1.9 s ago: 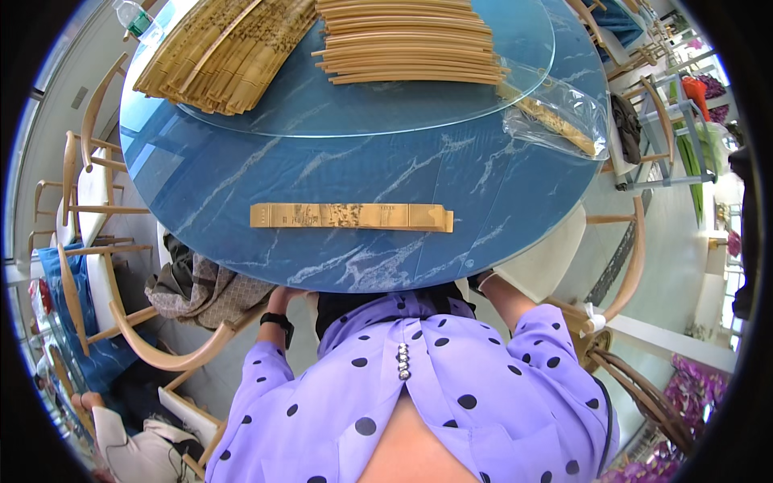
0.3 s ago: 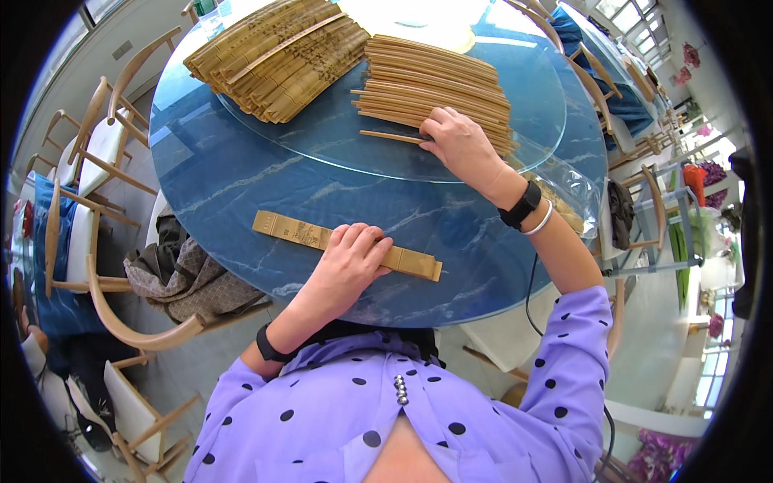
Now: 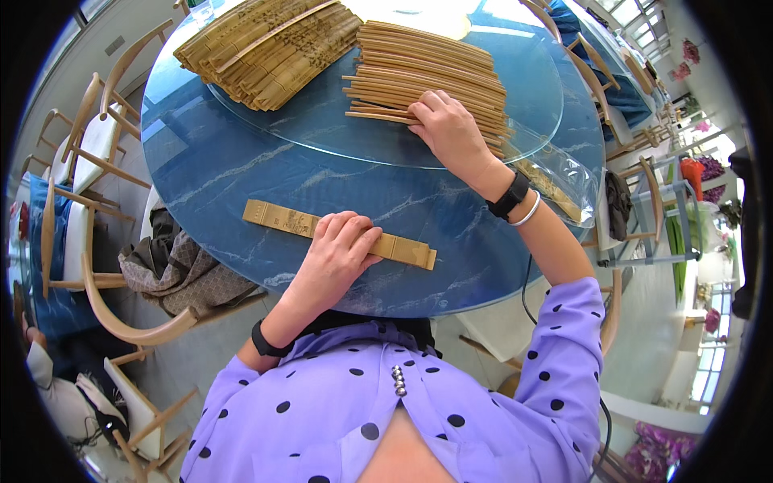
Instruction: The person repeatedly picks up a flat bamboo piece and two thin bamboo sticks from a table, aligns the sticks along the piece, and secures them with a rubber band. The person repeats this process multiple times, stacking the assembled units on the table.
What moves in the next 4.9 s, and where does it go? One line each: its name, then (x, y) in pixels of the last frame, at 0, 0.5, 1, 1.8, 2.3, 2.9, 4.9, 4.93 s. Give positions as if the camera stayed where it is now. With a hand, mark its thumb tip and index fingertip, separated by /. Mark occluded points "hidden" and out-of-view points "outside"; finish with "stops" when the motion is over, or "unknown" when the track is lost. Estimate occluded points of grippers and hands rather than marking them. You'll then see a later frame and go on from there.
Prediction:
gold printed paper chopstick sleeve: (319, 227) (319, 227) (319, 227) (319, 227) (340, 237) (343, 253) (335, 232) (335, 231)
pair of wooden chopsticks: (417, 122) (415, 127) (451, 241) (485, 304) (484, 279) (471, 273) (491, 292) (491, 292)
left hand: (375, 259)/(378, 231) (375, 260)/(378, 232) (349, 270)/(327, 232) (386, 258)/(394, 218) (398, 266)/(407, 235) (419, 302)/(432, 258) (409, 278)/(412, 251) (409, 278)/(413, 251)
right hand: (411, 129)/(416, 116) (407, 128)/(415, 122) (411, 254)/(422, 242) (455, 299)/(471, 304) (464, 267)/(468, 269) (437, 285)/(431, 273) (454, 295)/(475, 286) (453, 295)/(473, 287)

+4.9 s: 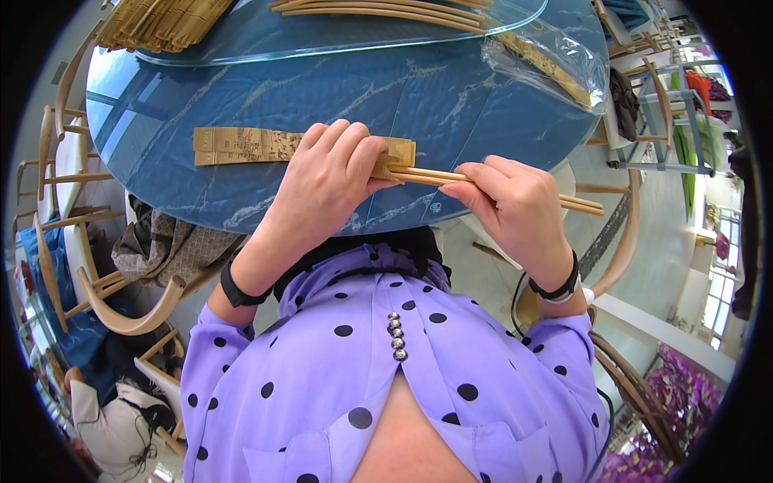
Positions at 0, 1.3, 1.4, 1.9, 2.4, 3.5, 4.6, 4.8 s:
gold printed paper chopstick sleeve: (294, 147) (232, 119) (217, 121) (232, 113) (241, 103) (223, 116) (237, 113) (242, 118)
pair of wooden chopsticks: (493, 187) (385, 165) (388, 171) (387, 180) (376, 184) (362, 188) stops
left hand: (386, 183)/(381, 148) (259, 127)/(296, 123) (241, 127)/(278, 121) (286, 140)/(328, 140) (267, 135)/(288, 159) (240, 136)/(293, 128) (260, 133)/(312, 140) (264, 138)/(314, 153)
right hand: (442, 196)/(468, 183) (417, 193)/(419, 168) (447, 208)/(444, 181) (442, 224)/(441, 194) (425, 235)/(424, 206) (417, 239)/(416, 212) (402, 234)/(402, 203) (395, 234)/(395, 203)

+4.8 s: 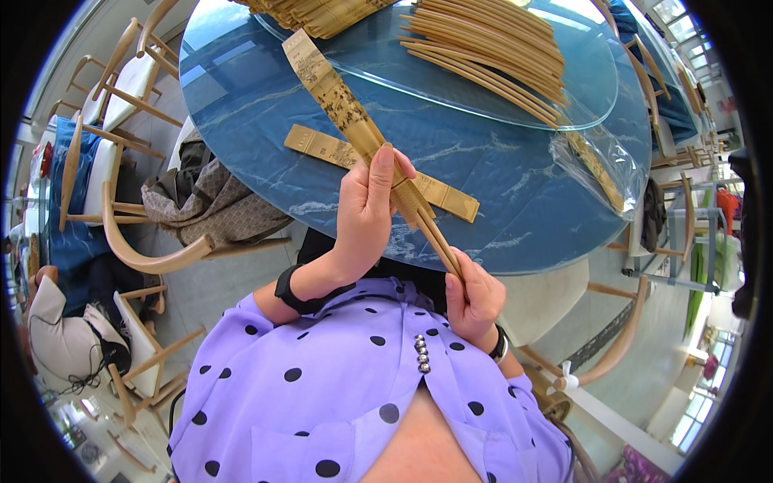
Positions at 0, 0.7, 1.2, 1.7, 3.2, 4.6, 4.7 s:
gold printed paper chopstick sleeve: (355, 124) (358, 119) (368, 122) (394, 129) (400, 147) (414, 112) (402, 108)
pair of wooden chopsticks: (429, 226) (424, 224) (413, 234) (414, 248) hidden hidden hidden
left hand: (381, 151)/(410, 180) (393, 165)/(415, 189) (387, 157)/(408, 190) (409, 174)/(420, 206) (401, 158)/(413, 191) (415, 175)/(416, 195) (404, 157)/(407, 161)
right hand: (443, 270)/(454, 245) (432, 272)/(445, 242) (420, 284)/(428, 270) (414, 284)/(423, 268) (405, 269)/(412, 259) (407, 244)/(416, 237) (405, 242)/(418, 235)

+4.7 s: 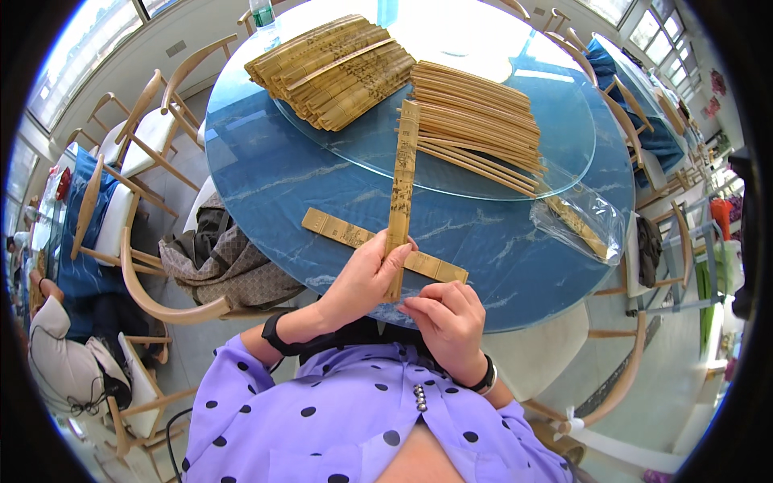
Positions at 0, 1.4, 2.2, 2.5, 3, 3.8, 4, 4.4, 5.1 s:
gold printed paper chopstick sleeve: (374, 243) (374, 243) (374, 243) (374, 243) (374, 243) (374, 243) (374, 243) (390, 251) (390, 265)
pair of wooden chopsticks: hidden (475, 167) (476, 172) (479, 175) (484, 182) (480, 325) (513, 308) (510, 298) (492, 297)
left hand: (404, 239)/(407, 241) (329, 127)/(327, 100) (429, 290)/(436, 253) (430, 284)/(434, 248) (426, 281)/(431, 250) (442, 328)/(429, 304) (432, 277)/(441, 239) (430, 280)/(444, 254) (445, 320)/(462, 285)
right hand: (406, 308)/(416, 302) (478, 274)/(483, 257) (477, 178)/(487, 171) (483, 178)/(490, 172) (489, 183)/(493, 179) (471, 329)/(475, 318) (501, 307)/(504, 304) (490, 296)/(490, 290) (460, 309)/(457, 301)

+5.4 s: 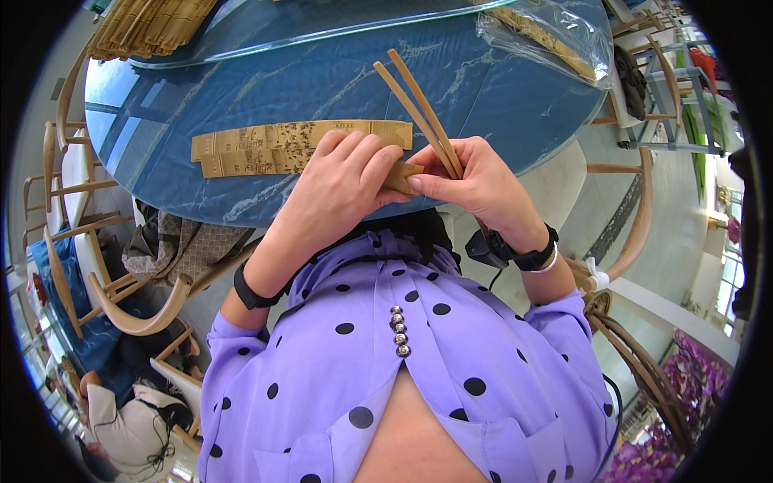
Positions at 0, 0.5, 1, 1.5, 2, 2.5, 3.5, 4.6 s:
gold printed paper chopstick sleeve: (304, 161) (303, 166) (304, 164) (286, 157) (283, 155) (285, 154) (282, 111) (242, 121)
pair of wooden chopsticks: (447, 153) (440, 155) (440, 158) (499, 166) (490, 172) (487, 173) (438, 175) (383, 174)
left hand: (403, 198)/(399, 154) (404, 184)/(395, 160) (397, 193)/(400, 161) (381, 174)/(377, 138) (381, 173)/(373, 138) (390, 180)/(380, 144) (316, 137)/(346, 147) (247, 125)/(292, 120)
right hand: (411, 180)/(403, 174) (410, 178)/(403, 180) (411, 180)/(411, 178) (486, 171)/(501, 165) (469, 183)/(492, 159) (461, 185)/(478, 159) (419, 180)/(430, 152) (405, 194)/(406, 162)

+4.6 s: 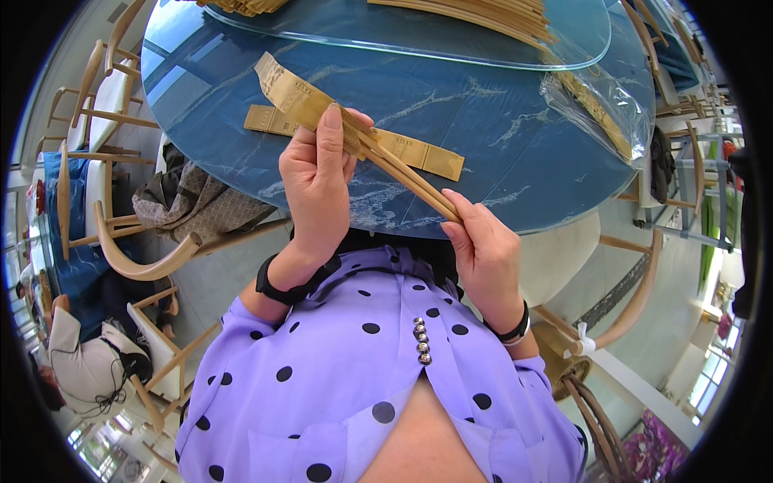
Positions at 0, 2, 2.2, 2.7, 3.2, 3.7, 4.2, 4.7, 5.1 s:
pair of wooden chopsticks: (432, 197) (426, 207) (420, 200) (417, 197) (416, 201) (414, 206) (398, 205) (386, 208) (395, 214)
left hand: (325, 111)/(366, 121) (329, 117)/(371, 130) (335, 121)/(376, 138) (336, 121)/(379, 136) (336, 119)/(375, 136) (338, 124)/(371, 143) (318, 115)/(352, 136) (314, 112)/(346, 134) (325, 115)/(357, 139)
right hand: (443, 220)/(452, 191) (457, 257)/(464, 231) (454, 256)/(461, 228) (450, 256)/(459, 228) unknown

